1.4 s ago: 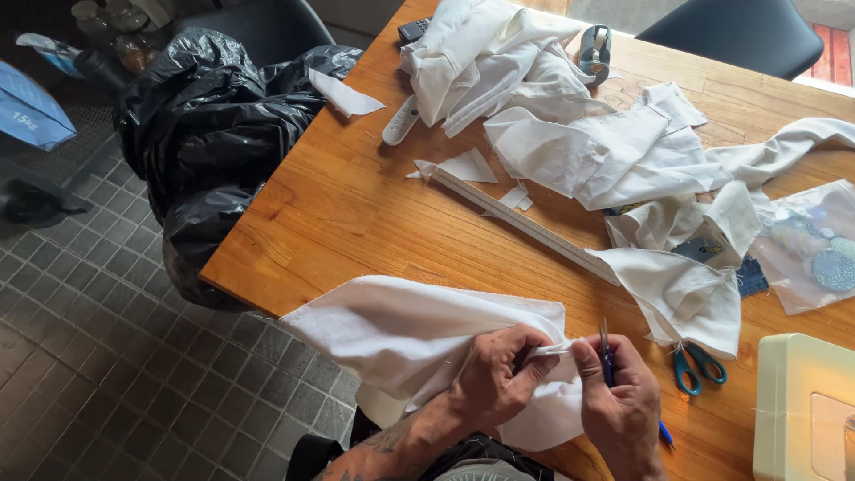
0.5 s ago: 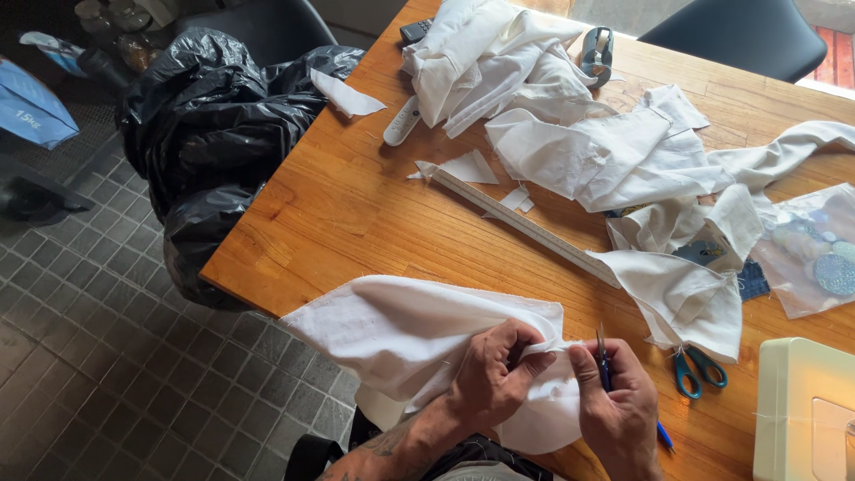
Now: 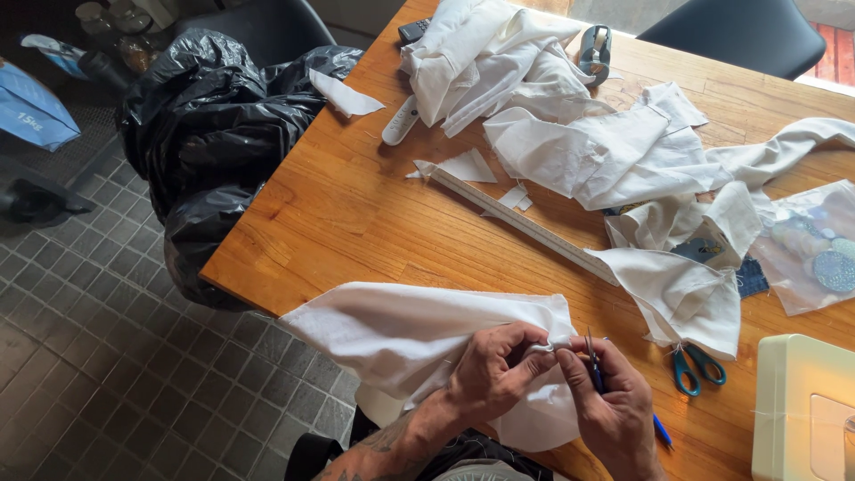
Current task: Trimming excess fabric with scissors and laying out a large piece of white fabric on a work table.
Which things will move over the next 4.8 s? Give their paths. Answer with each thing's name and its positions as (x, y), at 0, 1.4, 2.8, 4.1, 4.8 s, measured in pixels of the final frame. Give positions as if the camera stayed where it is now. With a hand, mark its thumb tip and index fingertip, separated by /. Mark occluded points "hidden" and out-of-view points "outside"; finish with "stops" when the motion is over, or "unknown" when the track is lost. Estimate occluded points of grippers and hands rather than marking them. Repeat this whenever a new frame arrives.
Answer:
left hand: (555, 356)/(547, 350) (548, 350)/(518, 352) (540, 333)/(533, 331) (545, 346)/(528, 324) (545, 334)/(529, 337)

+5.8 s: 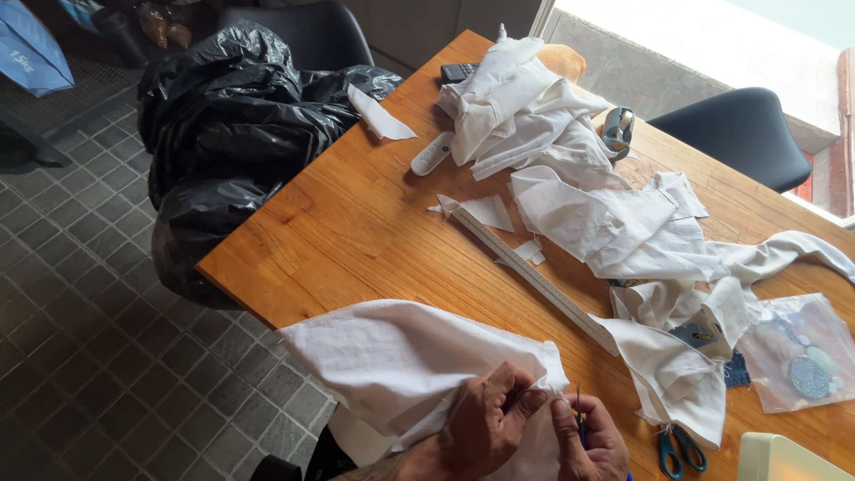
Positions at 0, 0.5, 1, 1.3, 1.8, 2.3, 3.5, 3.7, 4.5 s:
blue-handled thread snips: (581, 421) (570, 404) (543, 419) (527, 427) (530, 411) (531, 404) (572, 402) (577, 402) (539, 422)
left hand: (541, 392)/(527, 396) (515, 376)/(512, 383) (518, 375)/(509, 382) (516, 373)/(505, 385) (519, 374)/(507, 386) (517, 375)/(507, 384) (532, 388)/(513, 404) (529, 385)/(508, 410) (526, 384)/(506, 404)
right hand: (560, 404)/(557, 406) (546, 389)/(543, 416) (546, 440)/outside (520, 432)/(532, 474) (528, 417)/(533, 466) (529, 412)/(537, 462) (551, 395)/(551, 413) (555, 392)/(552, 414) (542, 423)/outside

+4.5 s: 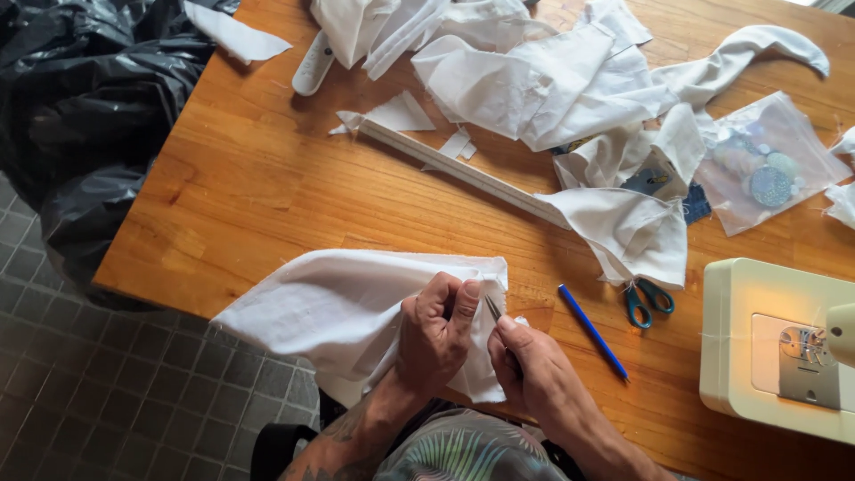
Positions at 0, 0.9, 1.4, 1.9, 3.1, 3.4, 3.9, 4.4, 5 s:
large white fabric piece: (369, 311) (368, 312) (366, 313) (389, 360) (419, 346) (418, 347) (414, 345) (422, 349) (415, 349)
blue-handled thread snips: (498, 318) (530, 320) (550, 313) (563, 336) (532, 344) (524, 335) (528, 332) (526, 320) (521, 313)
left hand: (473, 287)/(462, 311) (473, 290)/(462, 313) (496, 321)/(476, 337) (499, 322)/(537, 310) (517, 325)/(520, 299) (516, 327)/(521, 300) (511, 310)/(506, 292) (531, 278)/(512, 314) (526, 275)/(498, 301)
right hand: (501, 318)/(502, 374) (509, 320)/(520, 352) (516, 303)/(521, 311) (523, 341)/(515, 340) (541, 356)/(538, 393) (530, 340)/(525, 380) (540, 337)/(527, 373) (534, 328)/(530, 377) (528, 325)/(528, 366)

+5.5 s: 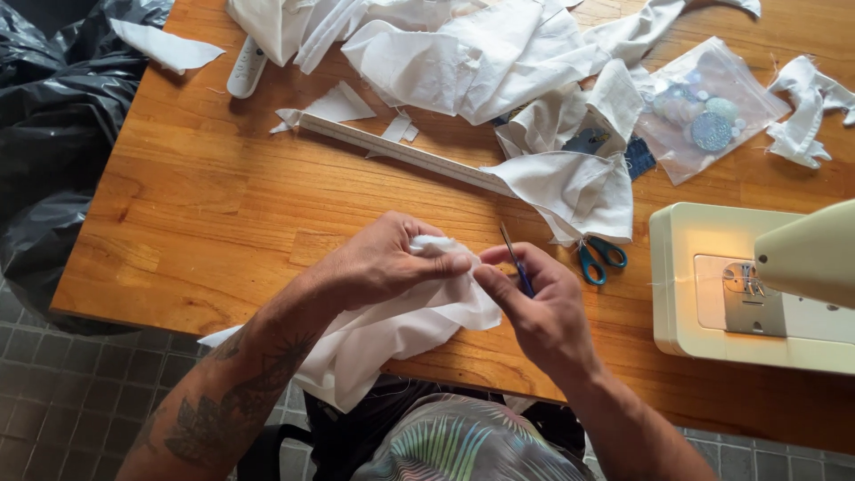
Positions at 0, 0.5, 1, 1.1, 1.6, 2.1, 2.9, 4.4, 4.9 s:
large white fabric piece: (369, 334) (368, 337) (368, 332) (369, 331) (372, 332) (380, 338) (376, 331) (378, 335) (386, 305)
blue-handled thread snips: (518, 267) (536, 268) (502, 292) (504, 292) (507, 291) (558, 278) (527, 291) (542, 298) (588, 257)
left hand: (477, 267)/(454, 282) (470, 297)/(455, 298) (483, 286)/(453, 290) (489, 287)/(455, 290) (495, 289)/(471, 294) (503, 294)/(494, 294) (497, 273)/(464, 285) (493, 282)/(489, 287) (404, 280)/(395, 267)
right hand: (479, 271)/(480, 269) (502, 261)/(500, 266) (507, 299)/(514, 339) (510, 296)/(517, 336) (513, 302)/(521, 337) (512, 273)/(514, 273) (528, 301)/(537, 337) (523, 295)/(521, 309) (559, 268)/(564, 283)

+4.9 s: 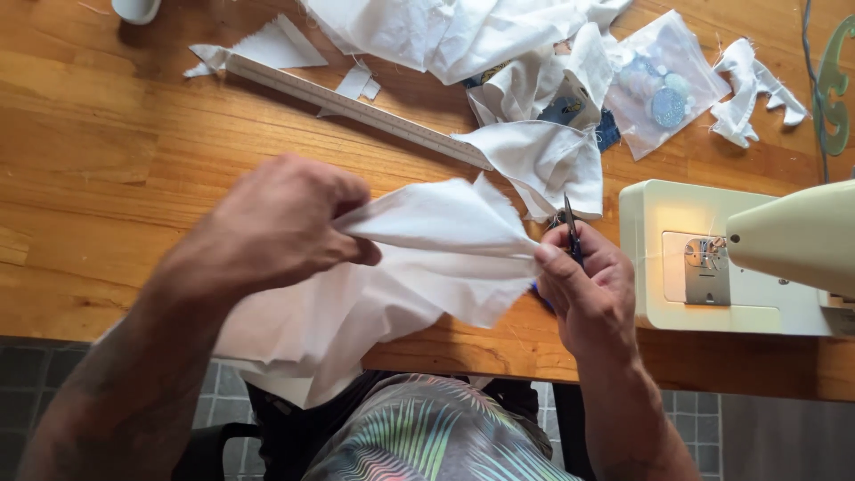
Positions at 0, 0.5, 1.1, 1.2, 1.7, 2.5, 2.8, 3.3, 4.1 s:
large white fabric piece: (354, 294) (376, 325) (390, 321) (393, 320) (389, 320) (390, 320) (386, 331) (391, 327) (393, 324)
blue-handled thread snips: (573, 237) (537, 253) (549, 255) (553, 250) (492, 265) (516, 263) (525, 248) (536, 250) (495, 264)
left hand: (374, 264)/(361, 249) (491, 272)/(479, 259) (479, 256)/(469, 259) (477, 248)/(449, 253) (477, 249)/(444, 259) (478, 243)/(452, 256) (478, 278)/(469, 265) (470, 264)/(461, 269) (470, 251)/(454, 264)
right hand: (544, 249)/(546, 263) (512, 260)/(505, 258) (525, 247)/(517, 253) (551, 277)/(536, 291) (502, 273)/(494, 310) (512, 274)/(514, 298) (487, 254)/(492, 256) (500, 238)/(498, 245) (505, 269)/(491, 309)

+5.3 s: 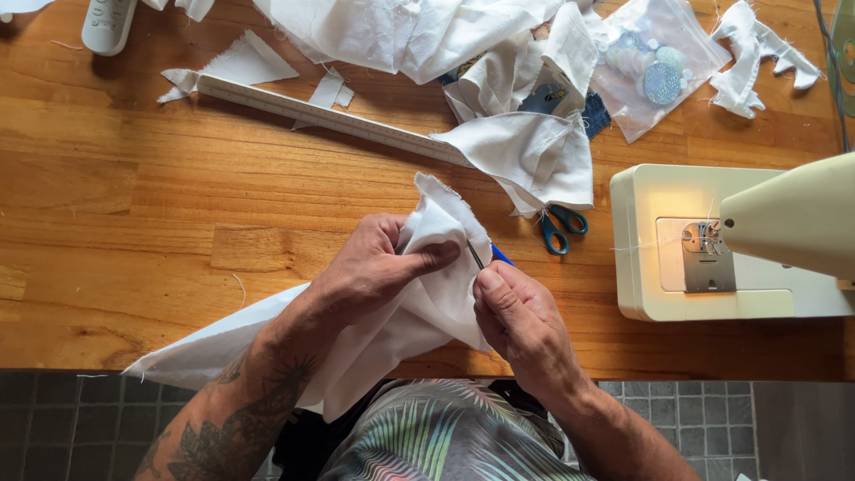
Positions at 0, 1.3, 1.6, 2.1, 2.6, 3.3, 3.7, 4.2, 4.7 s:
blue-handled thread snips: (478, 262) (545, 238) (519, 247) (482, 262) (486, 257) (483, 251) (482, 248) (482, 241) (532, 258)
left hand: (456, 250)/(446, 265) (471, 265)/(459, 269) (463, 242)/(445, 255) (464, 242)/(467, 243) (463, 238)/(476, 242) (472, 229)/(469, 231) (470, 225)/(467, 229) stops
right hand: (485, 274)/(493, 310) (506, 229)/(505, 234) (508, 289)/(507, 327) (493, 270)/(487, 314) (497, 269)/(495, 306) (491, 258)/(479, 290) (489, 259)/(474, 290) (492, 255)/(480, 284) (490, 263)/(493, 247)

